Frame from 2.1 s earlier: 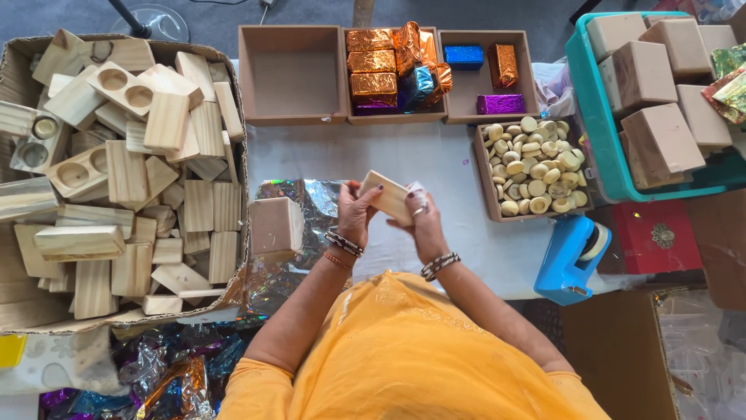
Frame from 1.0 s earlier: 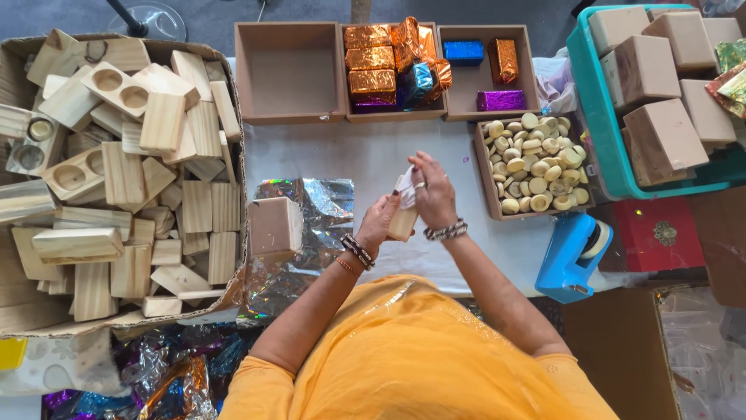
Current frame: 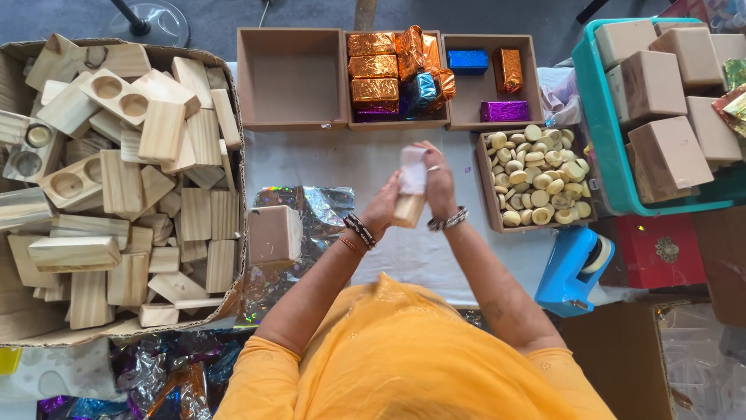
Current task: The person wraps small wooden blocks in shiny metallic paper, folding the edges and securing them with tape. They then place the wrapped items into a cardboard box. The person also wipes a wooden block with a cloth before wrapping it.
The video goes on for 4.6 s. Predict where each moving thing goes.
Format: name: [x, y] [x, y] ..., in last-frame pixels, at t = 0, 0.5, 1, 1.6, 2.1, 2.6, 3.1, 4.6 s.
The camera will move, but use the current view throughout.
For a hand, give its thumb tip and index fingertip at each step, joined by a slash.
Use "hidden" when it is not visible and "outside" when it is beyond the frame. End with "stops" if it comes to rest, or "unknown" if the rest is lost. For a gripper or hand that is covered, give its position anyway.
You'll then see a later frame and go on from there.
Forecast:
small wooden block: [409, 201] [393, 195] [394, 188] [400, 178] [394, 174] [404, 169] [416, 156] [408, 164]
pale pink cloth: [413, 170] [431, 228] [443, 217] stops
left hand: [404, 180]/[411, 169] [392, 185]/[392, 176] [380, 207]/[375, 170] [348, 223]/[325, 201] [352, 236]/[335, 216] [221, 319]/[196, 326] [194, 364]/[193, 366] [179, 368]/[172, 368]
right hand: [427, 154]/[424, 144] [430, 236]/[434, 213] [414, 204]/[417, 176] [408, 192]/[408, 165] [404, 189]/[402, 163] [415, 181]/[414, 155] [424, 168]/[427, 142] [228, 327]/[207, 338]

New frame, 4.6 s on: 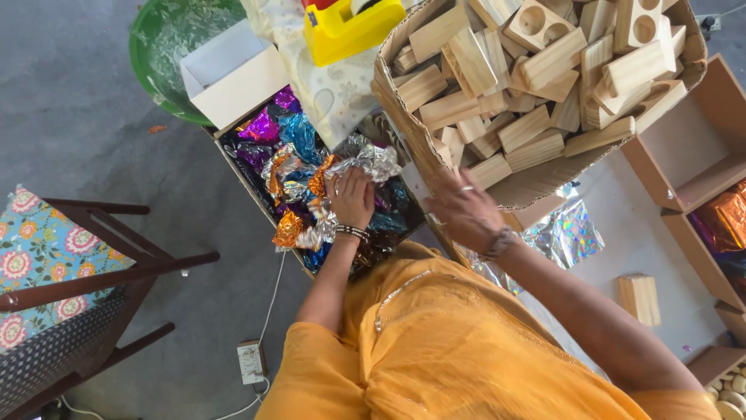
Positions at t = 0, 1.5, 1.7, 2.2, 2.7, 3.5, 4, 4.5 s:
purple and silver foil sheet: [371, 161] [619, 289] [652, 312] [677, 346] [699, 384] [712, 374] outside [731, 379]
left hand: [368, 181]/[367, 175] [341, 136]/[319, 129] [400, 78]/[383, 63] [664, 325]/[659, 314] [703, 398]/[727, 375] [707, 366]/[695, 358] [739, 383]/[737, 375] [725, 372]/[726, 366]
right hand: [442, 212]/[426, 199] [671, 324]/[678, 314] [696, 363]/[709, 353] [680, 397]/[698, 395] [725, 392]/[732, 378] [742, 389]/outside outside [735, 377]/[741, 370]

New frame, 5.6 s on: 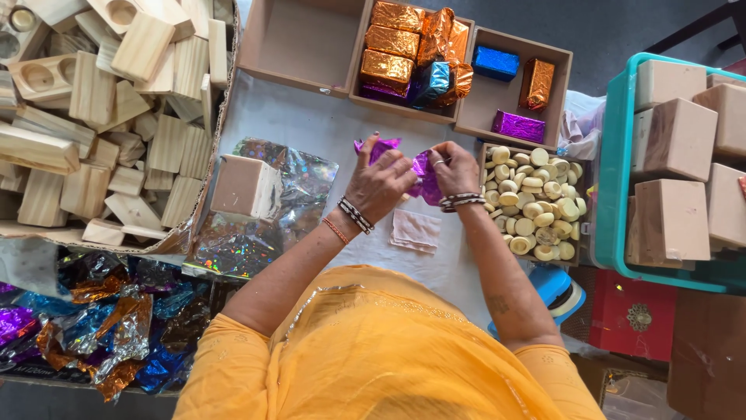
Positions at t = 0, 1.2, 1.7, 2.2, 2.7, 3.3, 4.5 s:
purple and silver foil sheet: [410, 169] [402, 163] [405, 174] [399, 183] [393, 166] [398, 140] [383, 188]
left hand: [409, 188]/[411, 177] [392, 148]/[399, 142] [365, 154]/[368, 144] [390, 133]/[393, 131] [344, 128]/[344, 124] [394, 194]/[394, 186] [375, 282]/[380, 282]
right hand: [431, 153]/[433, 153] [455, 156]/[459, 142] [445, 161]/[443, 150] [430, 172]/[425, 161] [451, 167]/[451, 166] [449, 157]/[449, 156] [406, 237]/[396, 231]

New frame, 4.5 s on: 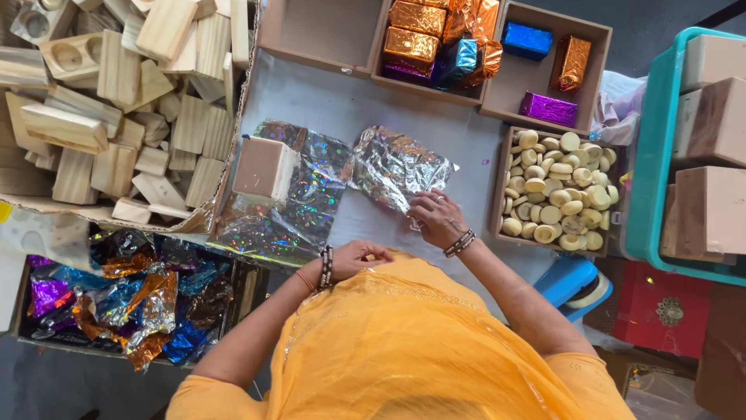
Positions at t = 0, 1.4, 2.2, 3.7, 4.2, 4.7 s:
purple and silver foil sheet: [397, 169] [399, 160] [390, 181] [413, 176] [417, 180] [413, 183]
left hand: [386, 265]/[392, 265] [387, 269]/[373, 271] [378, 213]/[381, 189] [412, 209]/[421, 185] [394, 163]/[402, 142] [374, 183]/[375, 153]
right hand: [420, 220]/[409, 213] [420, 212]/[407, 205] [439, 191]/[439, 153] [405, 216]/[414, 186] [405, 218]/[415, 190] [418, 214]/[417, 198]

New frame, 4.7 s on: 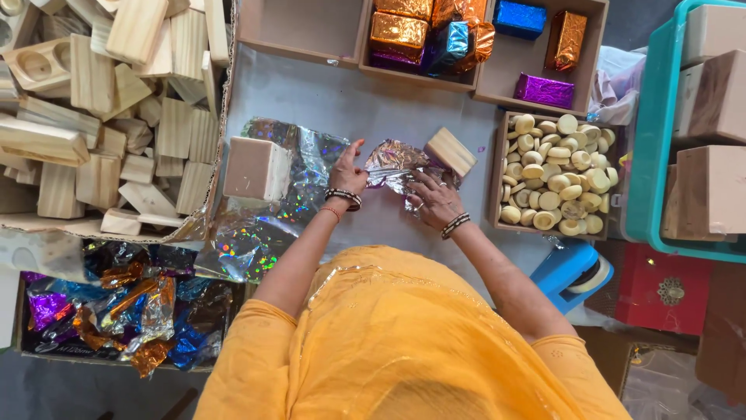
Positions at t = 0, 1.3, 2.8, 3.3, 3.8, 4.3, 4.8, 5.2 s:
small wooden block: [450, 152] [445, 145] [452, 134] [411, 173] [405, 187] [403, 179] stops
purple and silver foil sheet: [402, 169] [409, 185] [407, 188] [404, 199] [406, 184] stops
left hand: [362, 172]/[361, 141] [396, 205]/[404, 173] [392, 203]/[404, 173] [393, 205]/[394, 169] [397, 189]/[393, 162] [393, 185]/[389, 152] [400, 199]/[392, 181] [400, 209]/[415, 177]
right hand: [409, 200]/[408, 184] [448, 162]/[456, 137] [444, 153]/[465, 125] [420, 173]/[420, 159] [419, 173]/[413, 177] [410, 178]/[413, 173] [412, 173]/[419, 168] [416, 177]/[425, 164]

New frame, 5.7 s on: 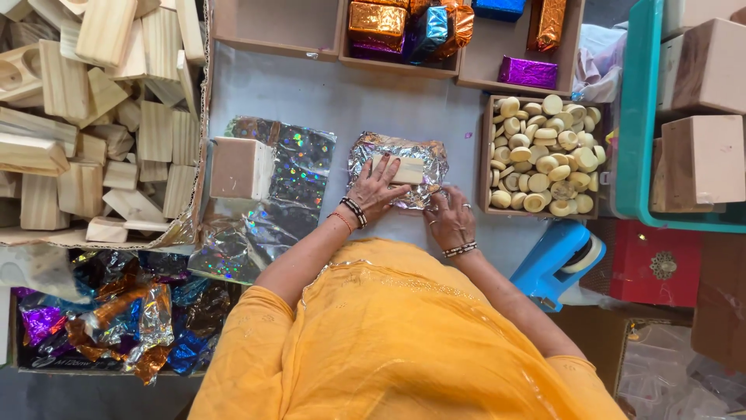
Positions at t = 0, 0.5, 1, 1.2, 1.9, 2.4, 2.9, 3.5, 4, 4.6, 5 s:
pale pink cloth: [429, 215] [437, 224] [441, 227] stops
left hand: [391, 203]/[408, 185] [395, 189]/[393, 183] [394, 192]/[393, 189] [400, 195]/[393, 183] [379, 187]/[377, 181] [392, 149]/[397, 117] [400, 160]/[398, 161] [402, 185]/[399, 167] [391, 170]/[391, 171] [394, 173]/[393, 173] [397, 174]/[397, 173]
right hand: [425, 213]/[432, 198] [459, 222]/[456, 210] [419, 189]/[419, 176] [392, 191]/[397, 166] [413, 183]/[407, 177] [409, 183]/[402, 164] [413, 183]/[413, 135] [416, 173]/[411, 161] [447, 163]/[434, 140] [445, 166]/[442, 162] [405, 176]/[405, 157]

